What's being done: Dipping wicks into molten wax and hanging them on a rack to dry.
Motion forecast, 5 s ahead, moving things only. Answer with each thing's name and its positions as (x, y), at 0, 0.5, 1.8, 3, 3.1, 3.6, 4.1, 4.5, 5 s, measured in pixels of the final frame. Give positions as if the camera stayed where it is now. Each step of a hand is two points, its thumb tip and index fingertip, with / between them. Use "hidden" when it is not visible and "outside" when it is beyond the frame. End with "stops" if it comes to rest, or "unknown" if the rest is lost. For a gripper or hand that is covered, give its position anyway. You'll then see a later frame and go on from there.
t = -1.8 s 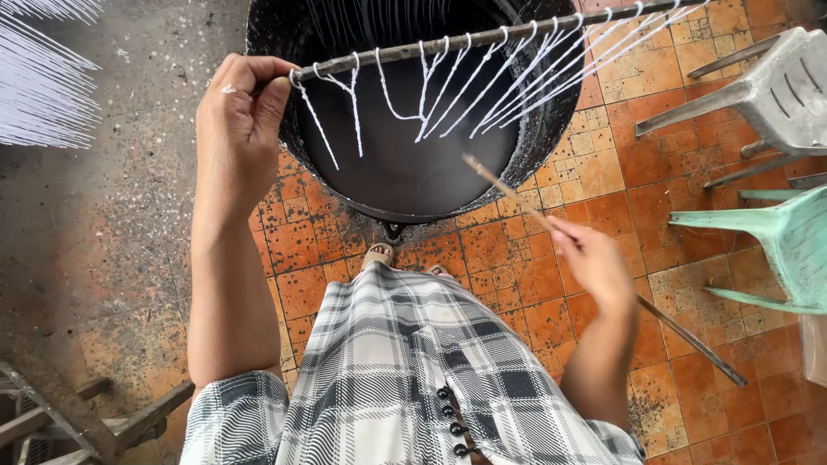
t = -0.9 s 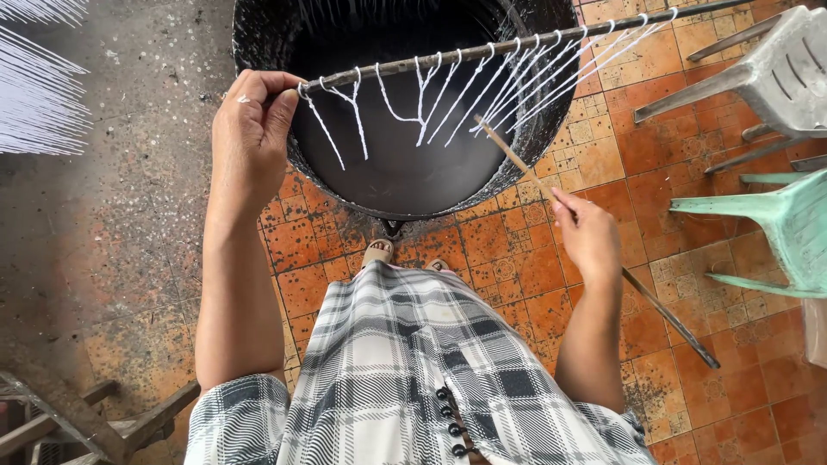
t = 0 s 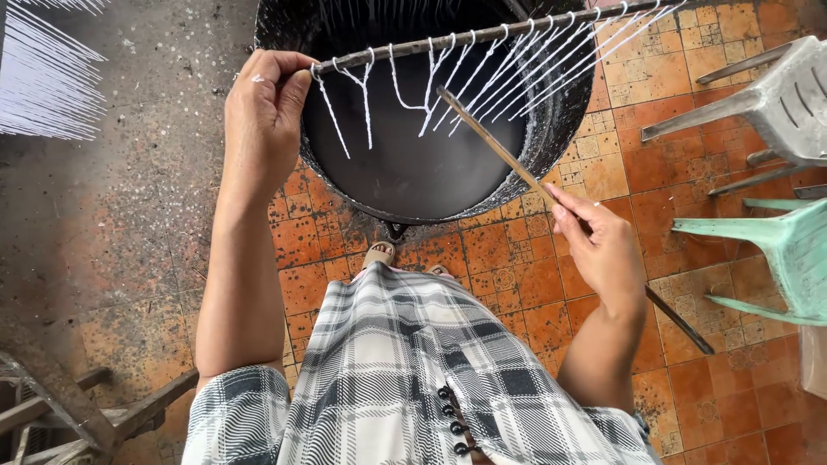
rod with straight waxed wicks: (504, 30) (499, 28) (507, 20) (510, 28) (503, 27) (513, 33) (526, 13) (544, 34) (551, 55)
thin wooden stick: (576, 220) (551, 239) (540, 245) (547, 238) (548, 239) (527, 210) (526, 241) (538, 228) (526, 236)
left hand: (301, 73)/(315, 69) (295, 73)/(310, 67) (303, 58)/(319, 55) (303, 73)/(318, 67) (306, 71)/(317, 64) (312, 78)/(326, 72) (307, 62)/(322, 56) (326, 79)/(337, 74) (341, 91)/(351, 86)
right hand: (558, 212)/(551, 183) (505, 206)/(500, 196) (492, 214)/(488, 207) (496, 204)/(492, 199) (497, 207)/(490, 203) (502, 199)/(495, 177) (478, 212)/(475, 205) (525, 226)/(518, 199) (489, 213)/(486, 194)

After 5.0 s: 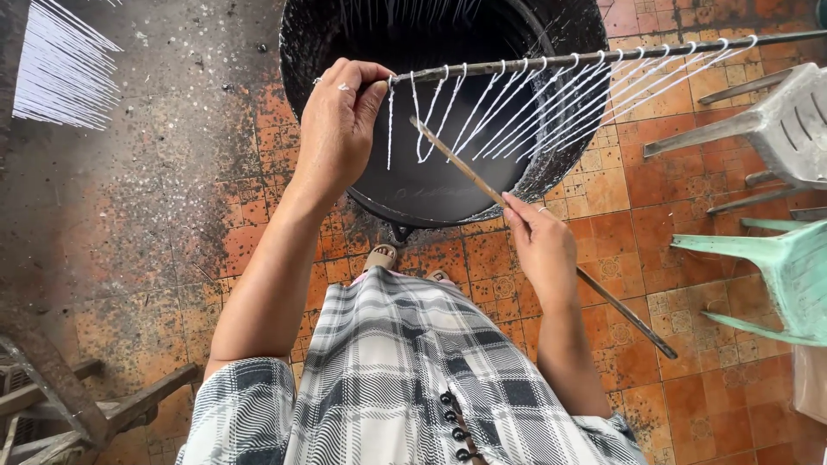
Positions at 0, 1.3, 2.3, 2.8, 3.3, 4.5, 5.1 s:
rod with straight waxed wicks: (588, 58) (596, 40) (598, 94) (589, 85) (571, 35) (537, 2) (553, 53)
thin wooden stick: (544, 238) (586, 249) (541, 118) (567, 124) (588, 242) (566, 245) (479, 124)
left hand: (380, 84)/(389, 80) (379, 67)/(388, 65) (397, 100)/(405, 97) (392, 95)/(400, 92) (357, 73)/(366, 70) (338, 43)/(352, 39) (359, 77)/(368, 77)
right hand: (508, 213)/(505, 195) (564, 238)/(558, 210) (525, 138)/(535, 102) (553, 135)/(561, 98) (583, 243)/(572, 225) (529, 216)/(526, 211) (469, 145)/(461, 106)

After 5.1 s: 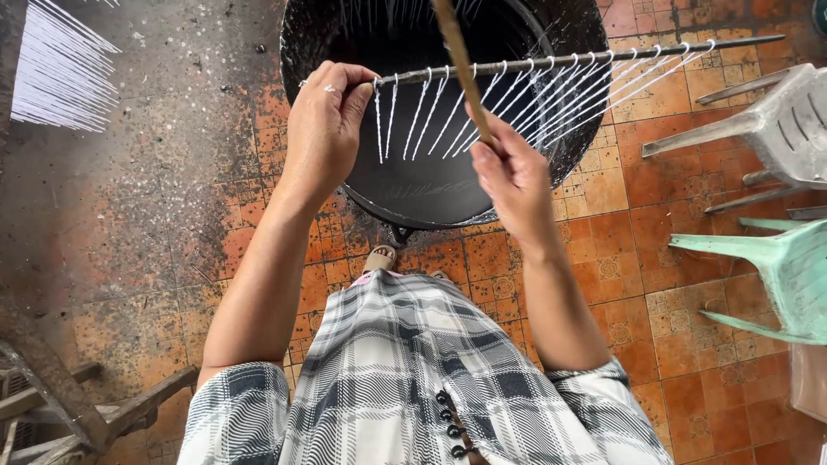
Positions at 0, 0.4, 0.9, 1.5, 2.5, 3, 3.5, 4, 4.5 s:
rod with straight waxed wicks: (558, 61) (562, 74) (565, 78) (545, 78) (547, 68) (252, 179) outside outside outside
thin wooden stick: (485, 132) (444, 119) (443, 120) (710, 110) (707, 85) (527, 89) (277, 95) outside outside
left hand: (365, 85)/(374, 84) (376, 94)/(385, 91) (383, 91)/(389, 88) (366, 83)/(375, 80) (378, 95)/(358, 98) unknown
right hand: (474, 152)/(467, 114) (432, 132)/(449, 81) (432, 130)/(444, 81) (711, 70)/(733, 67) (764, 7)/(746, 12) unknown

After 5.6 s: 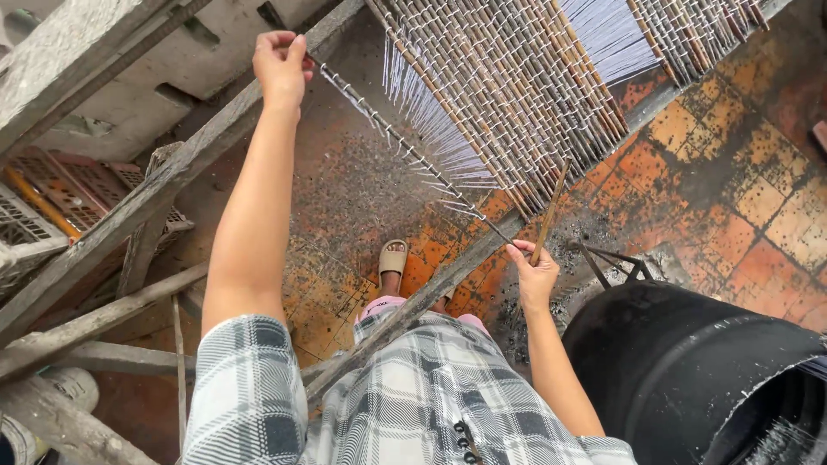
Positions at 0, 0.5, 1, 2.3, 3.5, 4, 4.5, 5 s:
rod with straight waxed wicks: (407, 149) (422, 118) (429, 120) (510, 258) hidden hidden hidden hidden
thin wooden stick: (538, 245) (538, 245) (540, 244) outside outside outside outside outside
left hand: (299, 41)/(293, 40) (330, 17)/(341, 23) unknown
right hand: (511, 247)/(516, 244) (509, 240)/(519, 237) (510, 240)/(520, 237) outside/(609, 461) outside outside outside outside

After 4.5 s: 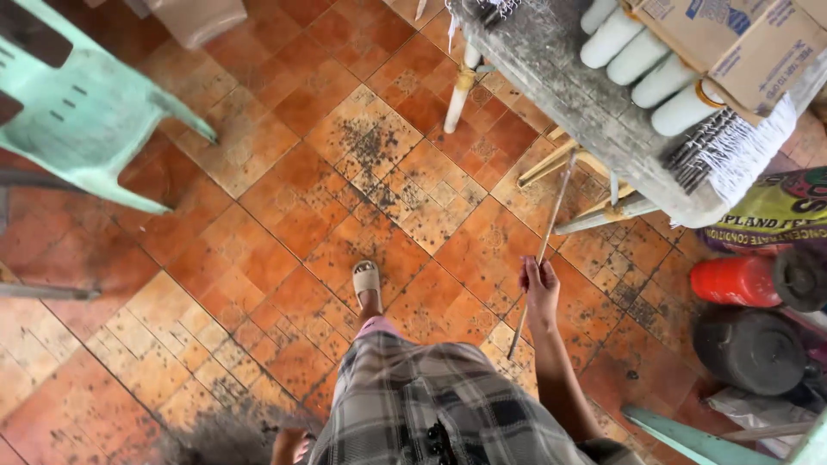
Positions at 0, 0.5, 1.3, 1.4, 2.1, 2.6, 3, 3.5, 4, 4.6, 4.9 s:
thin wooden stick: (541, 254) (463, 91) outside outside outside outside (485, 3) (480, 12) (483, 14) (478, 48) (479, 23)
left hand: (305, 434)/(314, 437) (271, 158)/(276, 162) outside outside outside outside outside outside outside outside outside
right hand: (531, 262)/(520, 264) (463, 102)/(468, 88) outside/(531, 5) outside outside outside (496, 2)/(496, 7) (492, 12)/(490, 19) (494, 16)/(491, 17) (483, 45)/(483, 50) (489, 23)/(488, 29)

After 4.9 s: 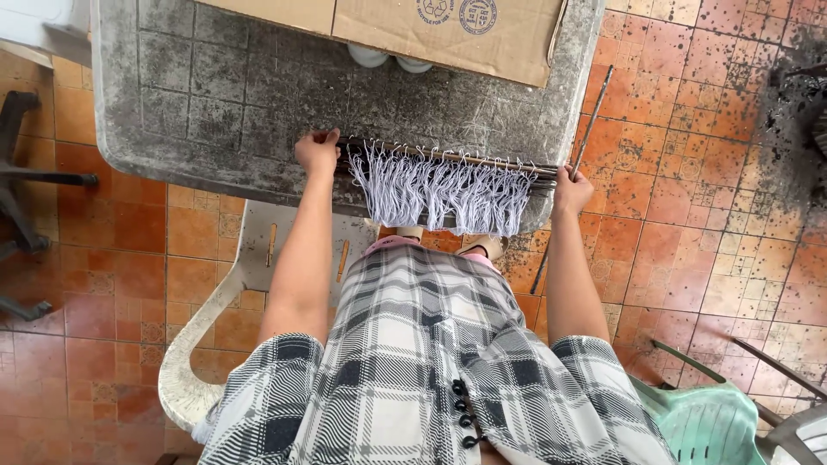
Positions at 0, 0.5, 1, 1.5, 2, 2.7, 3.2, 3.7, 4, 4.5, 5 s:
thin wooden stick: (571, 178) (607, 208) (696, 303) outside outside outside outside outside outside outside outside
pair of rods with loose white wicks: (448, 156) (460, 187) (550, 279) (740, 377) outside outside outside outside outside outside outside
left hand: (334, 132)/(332, 139) (338, 151)/(330, 149) (447, 240)/(441, 233) (668, 306)/(661, 295) outside outside outside outside outside outside outside
right hand: (559, 168)/(563, 167) (593, 206)/(594, 207) (673, 301)/(671, 303) (825, 438)/(824, 439) outside outside outside outside outside outside outside

